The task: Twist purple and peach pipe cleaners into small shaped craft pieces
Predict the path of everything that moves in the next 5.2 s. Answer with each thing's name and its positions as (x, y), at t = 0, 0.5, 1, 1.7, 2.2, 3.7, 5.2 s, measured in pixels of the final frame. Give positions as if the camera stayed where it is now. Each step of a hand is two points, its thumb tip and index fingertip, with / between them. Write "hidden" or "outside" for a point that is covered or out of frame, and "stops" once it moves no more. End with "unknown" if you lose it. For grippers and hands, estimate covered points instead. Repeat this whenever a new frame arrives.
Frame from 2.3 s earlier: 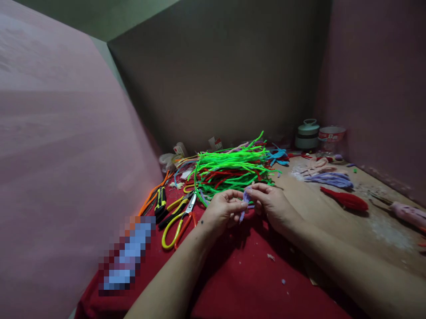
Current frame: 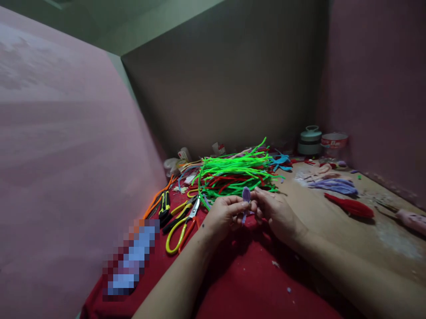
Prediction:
small folded purple pipe cleaner: (246, 198) (248, 205) (255, 204) (251, 201) (248, 197) (249, 203) (249, 203)
left hand: (250, 203)/(250, 209) (255, 208)/(249, 215) (250, 205)/(248, 214) (248, 209)/(250, 214) (250, 203)/(246, 211) (251, 213)/(247, 221) (251, 212)/(248, 220)
right hand: (257, 189)/(250, 200) (250, 195)/(251, 194) (258, 195)/(259, 192) (252, 205)/(245, 196) (251, 201)/(248, 197) (248, 201)/(245, 202) (248, 200)/(250, 204)

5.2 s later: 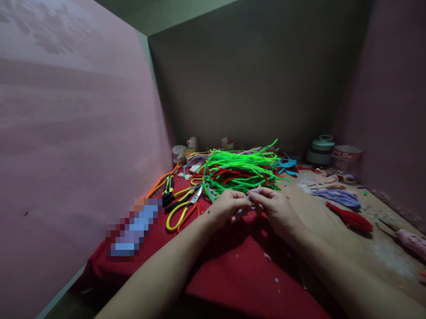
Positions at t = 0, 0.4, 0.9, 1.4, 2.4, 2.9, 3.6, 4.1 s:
left hand: (252, 205)/(247, 212) (254, 201)/(248, 209) (251, 193)/(249, 208) (254, 202)/(250, 211) (250, 196)/(248, 200) (248, 196)/(249, 198) (248, 195)/(248, 197) (248, 189)/(245, 197)
right hand: (251, 193)/(251, 198) (254, 192)/(254, 199) (254, 189)/(254, 195) (252, 191)/(252, 202) (243, 203)/(250, 215) (243, 204)/(251, 216) (243, 206)/(251, 217) (247, 199)/(250, 208)

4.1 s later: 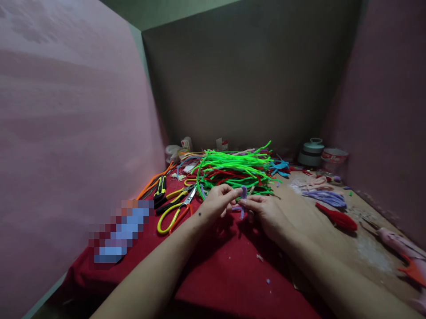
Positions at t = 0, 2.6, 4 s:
left hand: (243, 190)/(239, 198) (237, 175)/(240, 174) (221, 206)/(221, 210)
right hand: (241, 201)/(243, 209) (232, 226)/(228, 231) (232, 235)/(230, 238)

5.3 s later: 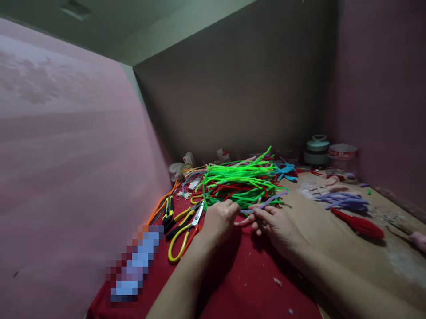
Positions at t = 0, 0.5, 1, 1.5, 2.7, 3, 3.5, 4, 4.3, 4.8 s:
long purple pipe cleaner: (260, 206) (256, 208) (259, 216) (255, 213) (251, 263) (253, 261) (251, 258) stops
left hand: (237, 212)/(235, 215) (227, 203)/(228, 202) (223, 204)/(229, 202) (223, 208)/(229, 207) (237, 200)/(241, 178) (237, 181)/(238, 172) (235, 169)/(235, 166) (230, 162)/(229, 159) (229, 163)/(229, 158) (230, 168)/(229, 162)
right hand: (253, 208)/(251, 209) (253, 207)/(254, 207) (249, 213)/(250, 216) (251, 215)/(250, 213) (244, 277)/(242, 275) (242, 276)/(242, 275) (244, 274)/(240, 273) (244, 278)/(240, 273) (246, 280)/(238, 272) (246, 276)/(239, 271)

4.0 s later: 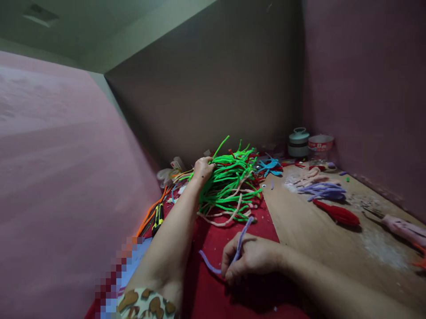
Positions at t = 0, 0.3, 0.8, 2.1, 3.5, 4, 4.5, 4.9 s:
long purple pipe cleaner: (232, 263) (232, 263) (230, 263) hidden hidden (248, 206) (238, 209) (235, 216)
left hand: (215, 164)/(214, 160) (215, 164)/(214, 160) (215, 170)/(214, 164) (325, 190)/(330, 183) (311, 212)/(313, 213) (249, 243)/(245, 246) (223, 212)/(228, 211) (221, 211)/(226, 212)

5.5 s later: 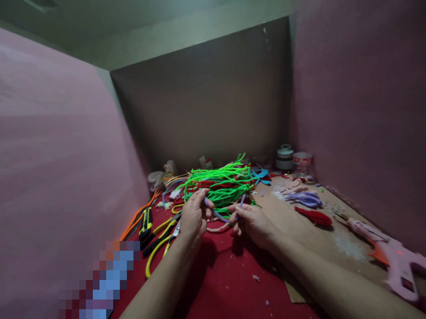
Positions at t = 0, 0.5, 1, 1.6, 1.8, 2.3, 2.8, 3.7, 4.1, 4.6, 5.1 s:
long purple pipe cleaner: (228, 221) (228, 220) (231, 213) (230, 215) (230, 217) (228, 216) (229, 217) (230, 218) (232, 208) (232, 207) (241, 213)
left hand: (207, 191)/(209, 192) (203, 194)/(205, 194) (233, 214)/(233, 211) (231, 212)/(230, 214) (234, 215)/(232, 215) (234, 214)/(230, 215) (234, 215)/(231, 216) (234, 215)/(233, 217) (220, 205)/(219, 211) (221, 207)/(220, 211) (230, 216)/(229, 218)
right hand: (235, 208)/(232, 211) (238, 206)/(234, 207) (239, 205)/(237, 204) (237, 209)/(237, 204) (237, 208)/(235, 205) (232, 219)/(226, 212) (231, 219)/(226, 221) (229, 222)/(228, 225) (240, 202)/(239, 205) (243, 203)/(238, 199) (248, 194)/(248, 193)

